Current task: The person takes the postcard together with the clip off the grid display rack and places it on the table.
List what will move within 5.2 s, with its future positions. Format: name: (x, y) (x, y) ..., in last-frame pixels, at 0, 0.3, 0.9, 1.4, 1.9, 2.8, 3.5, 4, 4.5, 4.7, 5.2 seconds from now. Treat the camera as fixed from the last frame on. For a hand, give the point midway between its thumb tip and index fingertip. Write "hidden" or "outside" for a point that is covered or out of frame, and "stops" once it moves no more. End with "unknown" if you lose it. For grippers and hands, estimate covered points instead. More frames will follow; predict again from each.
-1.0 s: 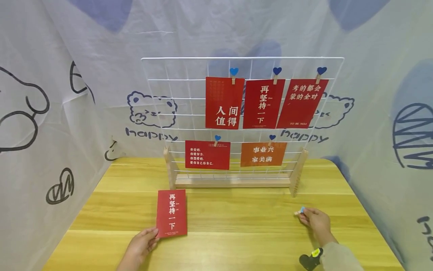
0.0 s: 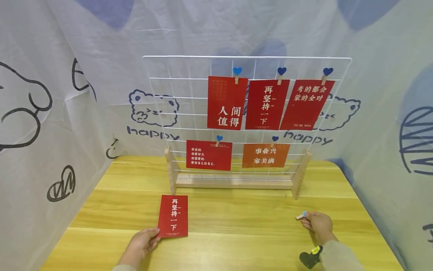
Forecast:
left hand: (162, 225) (161, 227) (160, 229) (159, 227) (157, 227) (159, 219) (167, 203) (177, 191) (184, 182) (185, 177) (188, 165)
right hand: (298, 211) (298, 211) (299, 212) (300, 212) (300, 212) (303, 208) (288, 190) (281, 176) (274, 163) (272, 156) (266, 137)

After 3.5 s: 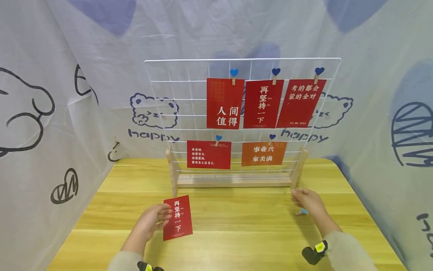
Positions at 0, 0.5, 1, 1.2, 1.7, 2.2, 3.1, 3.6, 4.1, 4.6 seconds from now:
left hand: (170, 202) (179, 190) (185, 181) (186, 176) (189, 164) (191, 153) (195, 136) (197, 131) (198, 126) (202, 124)
right hand: (287, 187) (279, 173) (272, 160) (270, 153) (264, 135) (258, 119) (250, 94) (244, 87) (241, 79) (238, 72)

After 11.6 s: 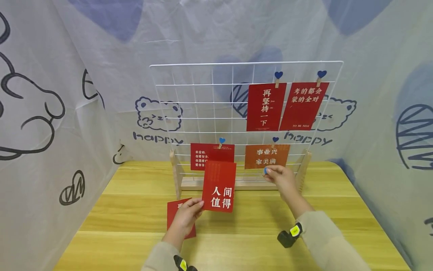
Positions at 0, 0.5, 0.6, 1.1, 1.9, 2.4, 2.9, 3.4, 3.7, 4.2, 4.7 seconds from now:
red postcard reading 人间值得: (219, 186) (218, 194) (217, 195) (215, 201) (213, 207) (211, 209) (210, 212) (209, 215) (210, 217) stops
blue heart clip: (265, 172) (274, 185) (275, 187) (288, 196) (304, 208) (311, 216) (315, 222) stops
left hand: (204, 197) (204, 203) (203, 205) (201, 211) (200, 217) (199, 218) (198, 220) (198, 222) (198, 225) stops
right hand: (262, 167) (270, 179) (272, 181) (284, 190) (299, 201) (305, 209) (309, 216) stops

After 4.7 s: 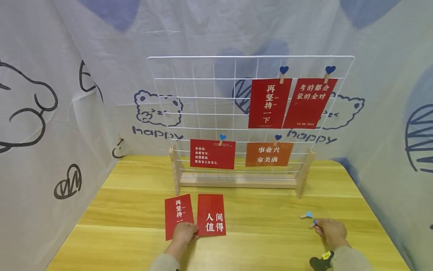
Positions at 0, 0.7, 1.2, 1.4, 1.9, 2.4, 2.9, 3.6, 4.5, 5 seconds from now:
left hand: (198, 224) (197, 220) (196, 217) (198, 215) (201, 207) (209, 196) (215, 185) (224, 169) (231, 147) (233, 138)
right hand: (310, 218) (314, 220) (314, 220) (315, 217) (308, 204) (301, 194) (297, 175) (290, 150) (288, 113) (288, 93)

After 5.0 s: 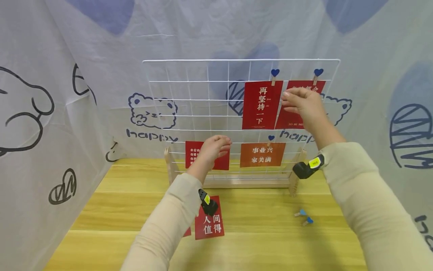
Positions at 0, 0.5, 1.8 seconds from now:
left hand: (228, 139) (231, 130) (239, 125)
right hand: (279, 95) (283, 77) (271, 72)

